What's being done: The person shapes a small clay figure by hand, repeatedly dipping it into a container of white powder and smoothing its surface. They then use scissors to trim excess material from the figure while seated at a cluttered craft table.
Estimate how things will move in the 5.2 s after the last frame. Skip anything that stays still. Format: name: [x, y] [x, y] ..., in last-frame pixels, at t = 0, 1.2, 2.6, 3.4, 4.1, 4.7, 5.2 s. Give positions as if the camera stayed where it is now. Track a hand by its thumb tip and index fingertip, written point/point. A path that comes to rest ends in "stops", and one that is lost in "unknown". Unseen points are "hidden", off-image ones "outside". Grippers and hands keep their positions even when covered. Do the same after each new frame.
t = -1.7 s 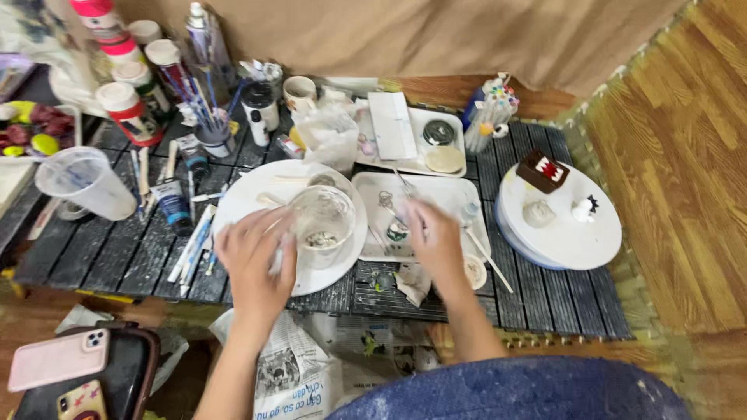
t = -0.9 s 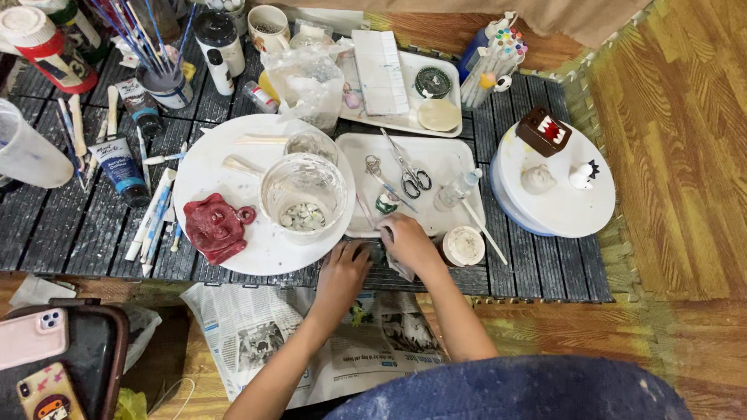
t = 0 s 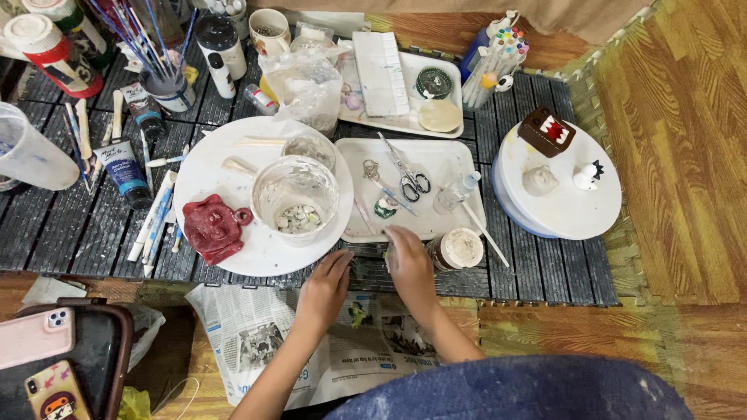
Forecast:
small green and white clay figure: [384, 207] [381, 207] [365, 268] [241, 299] [246, 289] [258, 301] [257, 215]
left hand: [345, 270]/[349, 254] [295, 285]/[297, 270] [371, 279]/[358, 256] [271, 295]/[248, 273] [265, 291]/[254, 271] [274, 290]/[251, 288] [281, 210]/[263, 190]
right hand: [392, 251]/[389, 229] [387, 210]/[388, 206] [389, 256]/[385, 246] [279, 271]/[276, 262] [359, 259]/[355, 254] [337, 268]/[340, 255] [307, 188]/[303, 181]

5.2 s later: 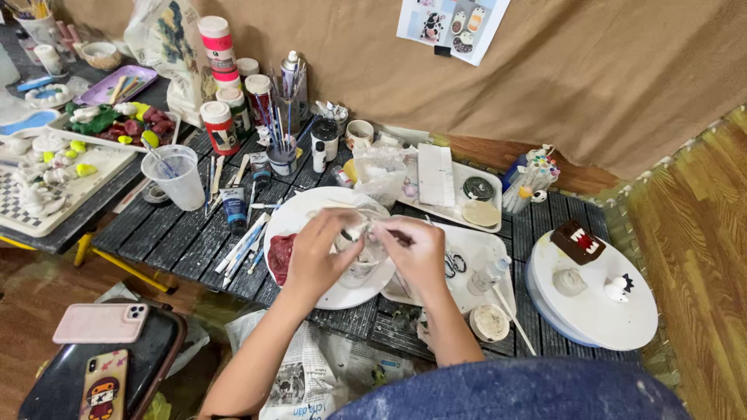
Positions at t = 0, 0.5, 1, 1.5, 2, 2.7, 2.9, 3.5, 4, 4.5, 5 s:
small green and white clay figure: [350, 232] [344, 218] [343, 230] [355, 225] [356, 213] [329, 206] [325, 206] [323, 214] [325, 219] [322, 363] [347, 342]
left hand: [358, 239]/[353, 221] [352, 228]/[344, 210] [350, 237]/[343, 218] [358, 234]/[350, 208] [357, 221]/[350, 205] [332, 205]/[337, 201] [335, 206]/[337, 202] [350, 225]/[339, 210] [351, 225]/[334, 216] [340, 376]/[330, 360] [367, 352]/[355, 341]
right hand: [378, 230]/[376, 225] [366, 222]/[365, 214] [364, 227]/[362, 220] [365, 229]/[370, 227] [366, 220]/[373, 222] [365, 220]/[358, 217] [366, 221]/[359, 215] [369, 221]/[366, 213] [366, 227]/[365, 222] [400, 273]/[400, 260] [386, 347]/[379, 335]

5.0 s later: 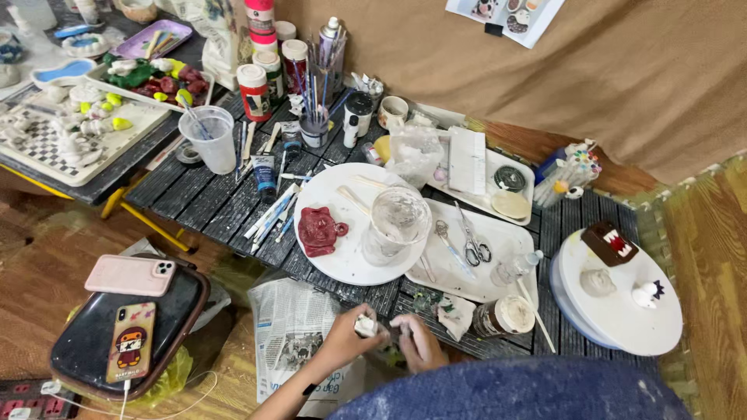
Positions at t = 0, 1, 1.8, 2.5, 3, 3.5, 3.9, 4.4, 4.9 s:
small green and white clay figure: [365, 325] [351, 315] [390, 261] [403, 198] [381, 193] [382, 195] [380, 195] [380, 201] [387, 199]
left hand: [385, 337]/[374, 326] [370, 325]/[364, 318] [390, 268]/[393, 248] [402, 203]/[405, 188] [379, 198]/[379, 183] [381, 198]/[382, 186] [380, 200]/[380, 189] [385, 203]/[382, 187] [392, 206]/[378, 195]
right hand: [404, 335]/[399, 322] [386, 343]/[388, 339] [408, 268]/[410, 258] [424, 208]/[422, 196] [405, 210]/[406, 199] [401, 211]/[403, 205] [404, 202]/[398, 190] [393, 214]/[394, 206] [399, 207]/[400, 212]

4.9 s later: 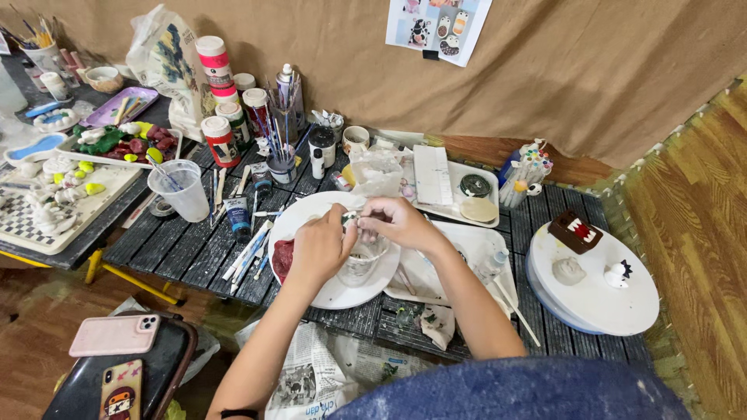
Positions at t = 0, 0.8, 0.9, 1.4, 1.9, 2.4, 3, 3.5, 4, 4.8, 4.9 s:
small green and white clay figure: [349, 219] [342, 223] [339, 221] [331, 218] [344, 221] [367, 213] [363, 216] [368, 214] [369, 220] [392, 204] [394, 201]
left hand: [355, 225]/[340, 216] [344, 225]/[335, 218] [339, 223]/[335, 215] [329, 217]/[341, 207] [347, 226]/[342, 213] [364, 216]/[360, 201] [366, 222]/[356, 226] [366, 221]/[365, 224] [362, 222]/[361, 225] [337, 214]/[348, 209] [338, 215]/[348, 209]
right hand: [361, 225]/[364, 229] [361, 227]/[356, 226] [362, 226]/[352, 223] [361, 230]/[354, 223] [357, 232]/[352, 213] [373, 216]/[364, 194] [369, 211]/[370, 208] [370, 209]/[370, 214] [374, 209]/[375, 209] [397, 197]/[386, 198] [402, 193]/[388, 195]

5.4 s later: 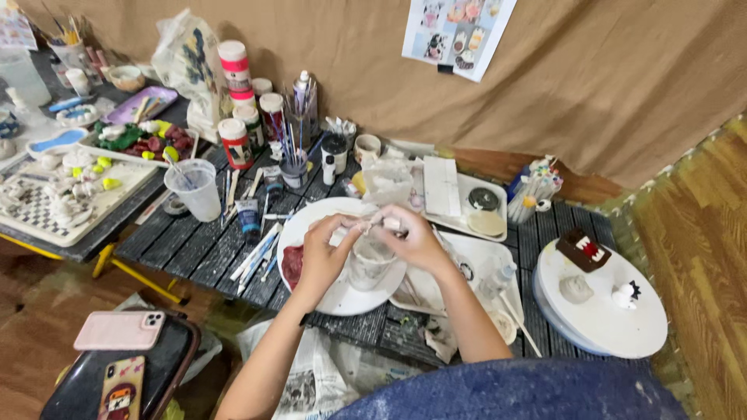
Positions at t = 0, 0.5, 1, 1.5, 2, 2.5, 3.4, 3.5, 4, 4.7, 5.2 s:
small green and white clay figure: [392, 223] [391, 231] [393, 230] [395, 235] [400, 233] [398, 235] [396, 235] [400, 229] [390, 223] [405, 232] [440, 343]
left hand: [361, 226]/[358, 220] [363, 224]/[359, 224] [364, 229]/[364, 225] [364, 235]/[368, 230] [364, 239]/[365, 230] [363, 242]/[366, 237] [362, 239]/[358, 235] [362, 244]/[359, 234] [381, 238]/[377, 227] [347, 249]/[345, 243] [388, 340]/[389, 333]
right hand: [375, 230]/[377, 220] [375, 231]/[381, 227] [374, 236]/[377, 217] [379, 239]/[383, 232] [379, 240]/[376, 223] [380, 242]/[382, 236] [377, 238]/[379, 231] [382, 234]/[379, 226] [393, 203]/[382, 198] [409, 227]/[403, 220] [431, 342]/[433, 327]

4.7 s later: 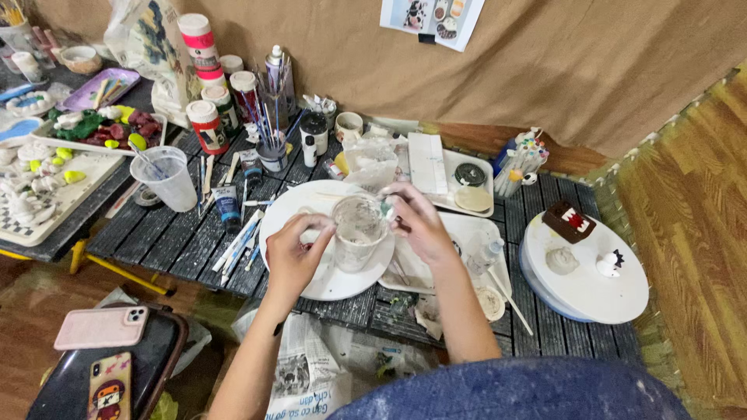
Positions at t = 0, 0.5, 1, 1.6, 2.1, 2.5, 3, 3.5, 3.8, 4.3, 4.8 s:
small green and white clay figure: [388, 208] [429, 315] [439, 321] [466, 324] [487, 326] [492, 330] [467, 339] [467, 319] [457, 295] hidden hidden
crumpled white tissue: [428, 315] [428, 315] [428, 315] [428, 315] [428, 315] [428, 315] [428, 315] [442, 294] [435, 267] [415, 262] [415, 262]
left hand: [328, 230]/[325, 224] [377, 317]/[378, 310] [399, 315]/[396, 290] [414, 313]/[417, 290] [420, 318]/[419, 310] [398, 313]/[405, 302] [428, 326]/[431, 309] [412, 316]/[415, 292] [420, 319]/[418, 290] [409, 322]/[397, 289] [396, 323]/[388, 292]
right hand: [392, 202]/[385, 196] [421, 315]/[422, 301] [430, 322]/[441, 303] [425, 316]/[425, 306] [468, 312]/[500, 300] [473, 316]/[497, 305] [454, 331]/[459, 333] [456, 302]/[461, 301] [448, 278]/[454, 278] [458, 334]/[469, 320] [437, 319]/[441, 301]

